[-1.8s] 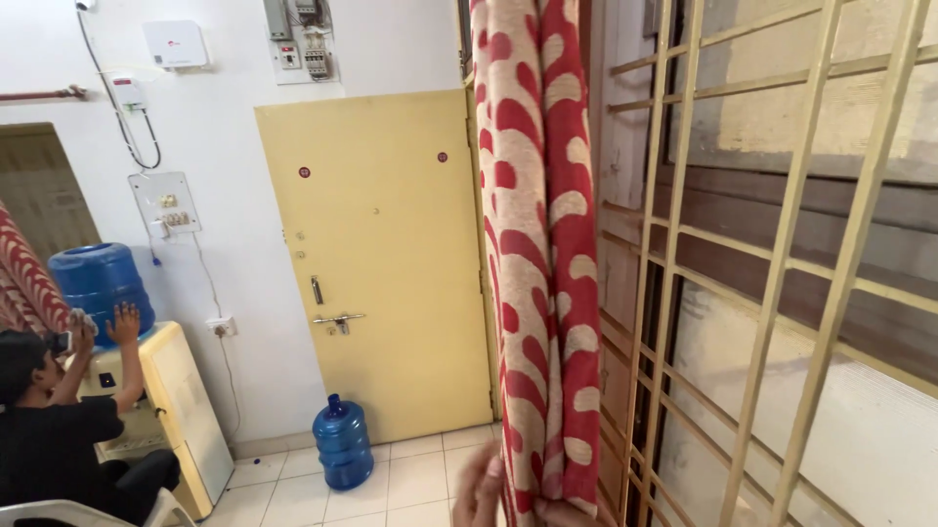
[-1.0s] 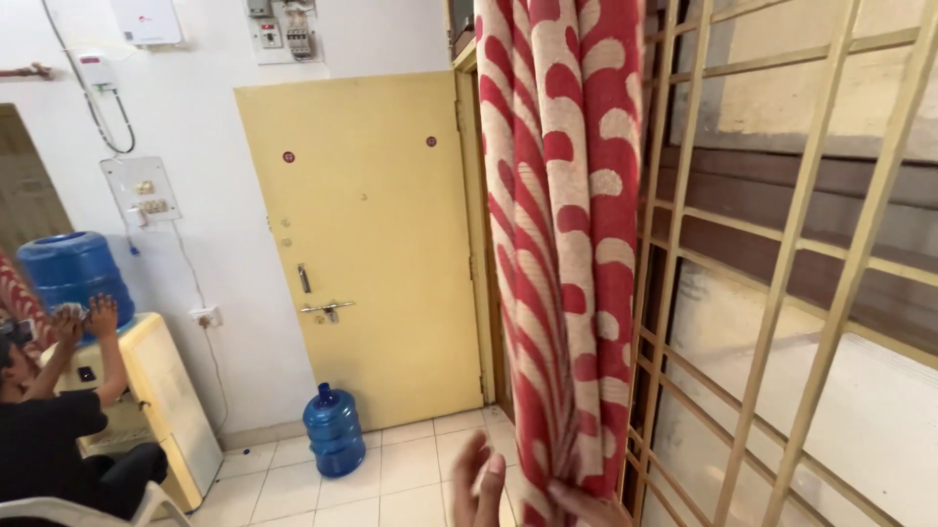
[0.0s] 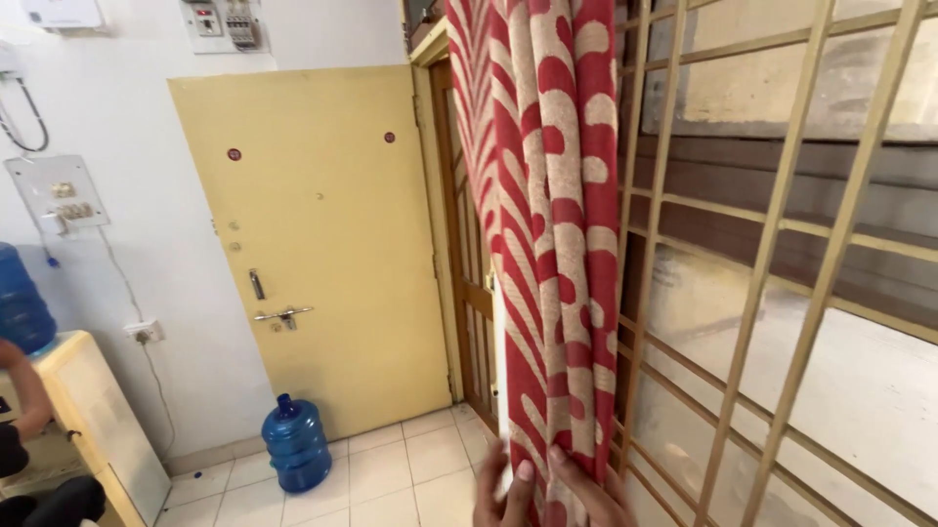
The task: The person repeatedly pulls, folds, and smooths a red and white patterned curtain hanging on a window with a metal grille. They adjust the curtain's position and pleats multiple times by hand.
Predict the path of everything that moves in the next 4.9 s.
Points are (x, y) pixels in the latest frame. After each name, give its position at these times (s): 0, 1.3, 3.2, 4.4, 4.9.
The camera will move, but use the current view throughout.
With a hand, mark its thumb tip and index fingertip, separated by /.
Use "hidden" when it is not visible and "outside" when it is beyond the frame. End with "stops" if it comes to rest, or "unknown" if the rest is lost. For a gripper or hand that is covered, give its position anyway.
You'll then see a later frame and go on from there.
red and white patterned curtain: (550, 263) (513, 276) (493, 286) (500, 290) (495, 325)
left hand: (521, 464)/(507, 450) (419, 493)/(427, 492) (362, 522)/(359, 520) (506, 501)/(511, 487) (479, 526)/(481, 515)
right hand: (562, 482)/(566, 447) (571, 455)/(573, 441) (612, 436)/(610, 424) (501, 453)/(510, 446) (514, 474)/(517, 471)

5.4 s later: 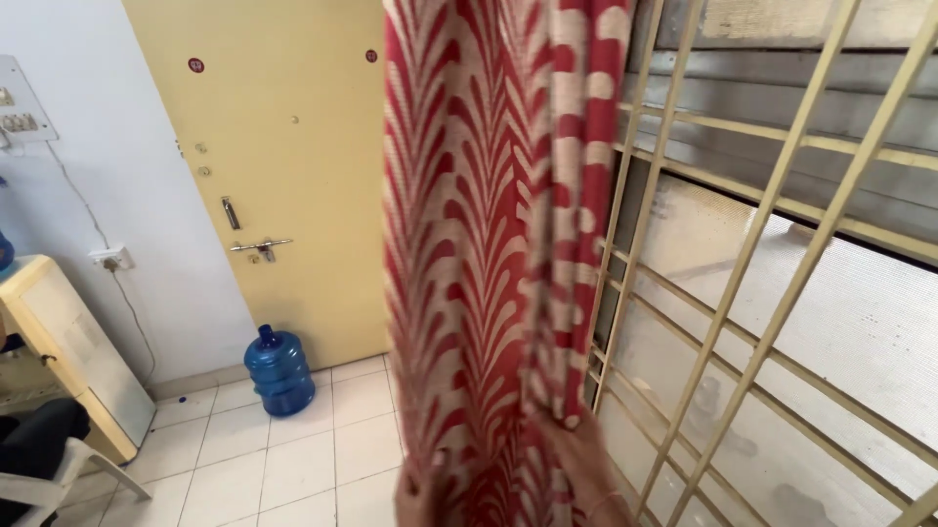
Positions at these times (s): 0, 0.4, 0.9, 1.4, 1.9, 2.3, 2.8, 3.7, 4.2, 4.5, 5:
red and white patterned curtain: (495, 263) (522, 273) (504, 299) (509, 297) (498, 303) (514, 305) (504, 312) (495, 316) (509, 309) (501, 314) (497, 318)
left hand: (437, 456)/(436, 448) (432, 470)/(431, 459) (436, 463)/(443, 464) (451, 471)/(427, 452) (427, 487)/(428, 472) (434, 486)/(411, 464) (469, 487)/(460, 470) (495, 484)/(490, 467) (408, 479)/(402, 477) (422, 482)/(428, 480) (466, 490)/(463, 479)
right hand: (539, 403)/(544, 391) (567, 411)/(563, 405) (541, 427)/(540, 411) (553, 423)/(557, 411) (559, 418)/(547, 426) (619, 408)/(605, 411) (560, 442)/(558, 424) (512, 437)/(505, 436) (625, 397)/(614, 401) (598, 412)/(598, 394) (534, 450)/(539, 435)

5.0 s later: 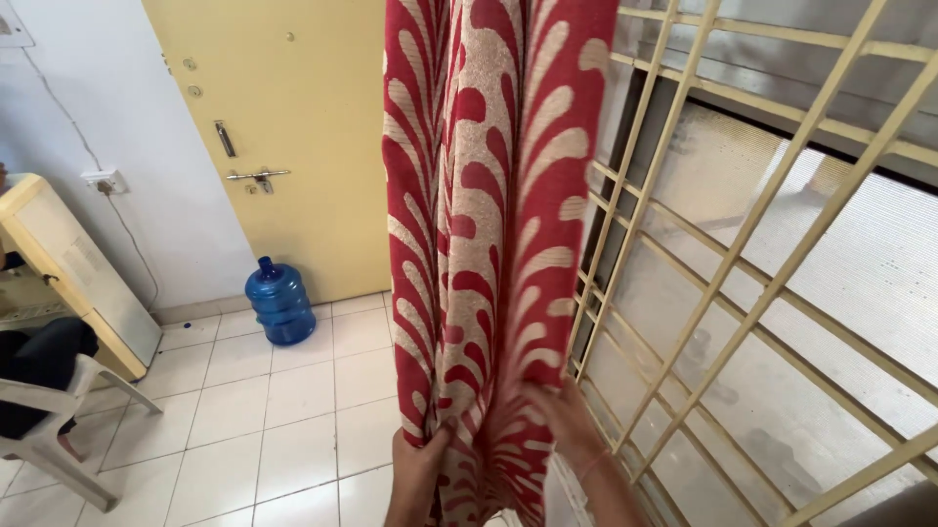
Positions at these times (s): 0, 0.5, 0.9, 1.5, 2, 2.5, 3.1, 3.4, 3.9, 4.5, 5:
red and white patterned curtain: (488, 256) (507, 251) (522, 267) (509, 280) (499, 271) (510, 256) (494, 259) (497, 269) (507, 290) (467, 277) (457, 289)
left hand: (449, 420)/(447, 410) (411, 404)/(392, 388) (456, 412)/(450, 399) (421, 421)/(406, 391) (428, 412)/(425, 407) (398, 414)/(387, 407) (450, 418)/(446, 413) (379, 412)/(380, 418) (492, 430)/(494, 438) (293, 431)/(287, 429) (361, 407)/(357, 405)
right hand: (518, 386)/(524, 372) (616, 363)/(601, 352) (571, 374)/(568, 355) (573, 361)/(566, 352) (541, 371)/(540, 362) (615, 342)/(617, 334) (523, 373)/(522, 356) (594, 349)/(597, 338) (492, 400)/(498, 380) (593, 345)/(600, 333) (520, 358)/(530, 338)

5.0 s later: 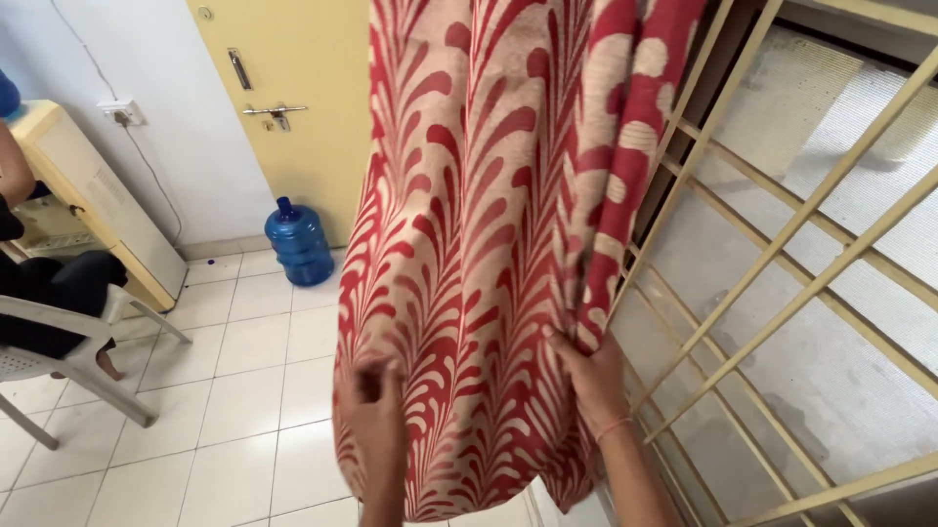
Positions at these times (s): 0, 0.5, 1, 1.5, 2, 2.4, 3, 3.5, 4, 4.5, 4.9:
red and white patterned curtain: (491, 256) (487, 259) (471, 235) (412, 257) (441, 234) (520, 230) (458, 250) (523, 268) (544, 247) (526, 265) (530, 264)
left hand: (389, 367)/(385, 365) (507, 404)/(473, 356) (482, 399)/(422, 342) (341, 387)/(344, 367) (464, 390)/(461, 369) (486, 402)/(487, 379) (397, 376)/(386, 345) (471, 388)/(476, 380) (457, 386)/(460, 377) (461, 379)/(455, 354) (464, 368)/(475, 366)
right hand: (552, 330)/(562, 311) (512, 340)/(518, 329) (461, 368)/(463, 351) (473, 355)/(469, 322) (473, 356)/(485, 323) (580, 331)/(574, 327) (442, 392)/(435, 398) (544, 339)/(549, 322) (524, 339)/(545, 318) (525, 378)/(506, 368) (543, 361)/(527, 347)

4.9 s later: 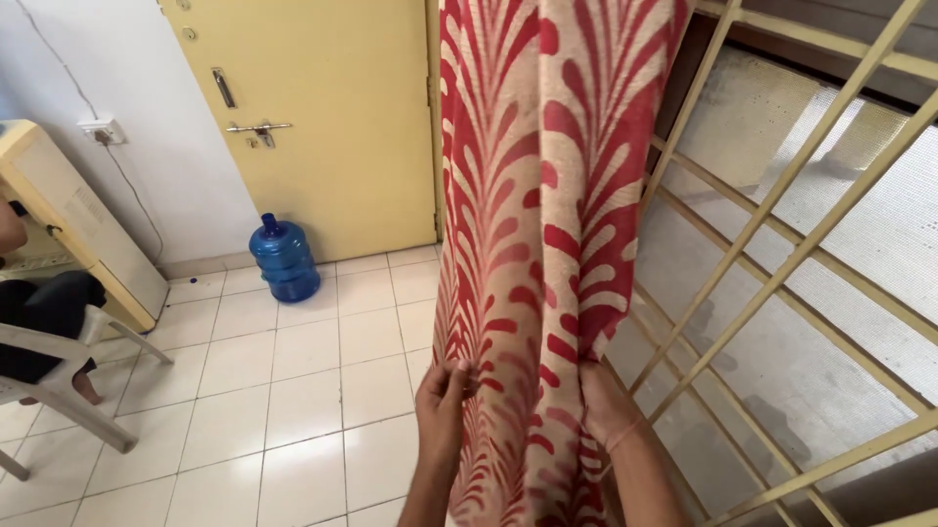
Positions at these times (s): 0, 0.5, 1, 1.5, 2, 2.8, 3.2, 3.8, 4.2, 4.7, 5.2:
red and white patterned curtain: (535, 256) (490, 242) (517, 209) (549, 241) (547, 247) (488, 235) (453, 246) (497, 233) (459, 238) (441, 228) (498, 231)
left hand: (472, 365)/(482, 362) (466, 380)/(449, 351) (476, 386)/(469, 377) (458, 368)/(432, 357) (457, 384)/(464, 391) (476, 413)/(469, 393) (409, 396)/(415, 390) (410, 385)/(429, 395) (411, 390)/(394, 366) (381, 407)/(386, 399) (446, 435)/(450, 404)
right hand: (552, 354)/(534, 340) (523, 367)/(510, 347) (509, 338)/(534, 316) (574, 366)/(546, 365) (591, 348)/(574, 343) (485, 363)/(481, 336) (488, 355)/(491, 340) (495, 349)/(487, 346) (514, 340)/(513, 337) (497, 342)/(521, 312) (470, 374)/(482, 340)

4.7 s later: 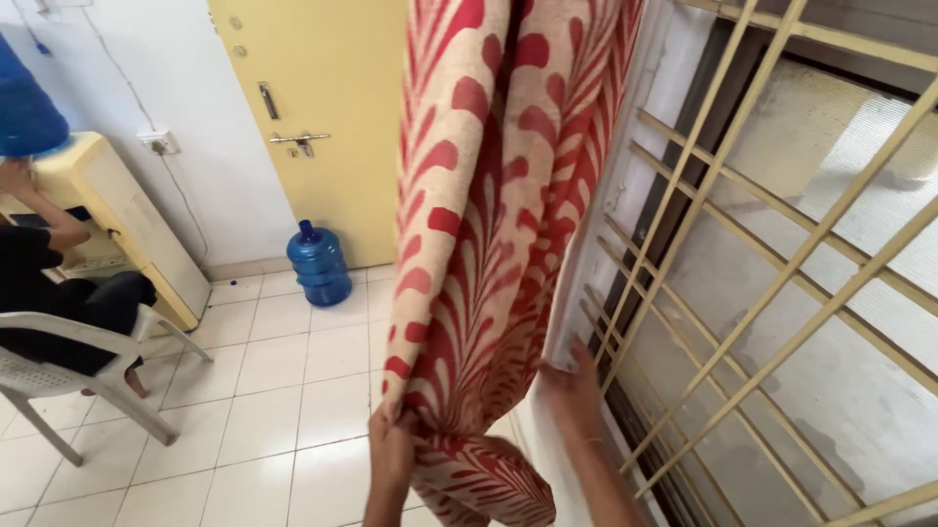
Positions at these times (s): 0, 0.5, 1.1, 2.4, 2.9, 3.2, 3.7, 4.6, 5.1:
red and white patterned curtain: (487, 249) (541, 255) (515, 264) (534, 257) (530, 208) (588, 154) (647, 38) outside outside
left hand: (416, 416)/(422, 408) (476, 450)/(482, 421) (433, 421)/(435, 404) (448, 399)/(429, 378) (430, 300)/(442, 297) (444, 298)/(457, 303) (541, 123)/(551, 118) outside outside
right hand: (532, 363)/(559, 336) (504, 392)/(518, 360) (609, 375)/(599, 368) (608, 368)/(604, 368) (574, 311)/(585, 300) (555, 183)/(604, 156) (575, 138)/(597, 108) outside outside

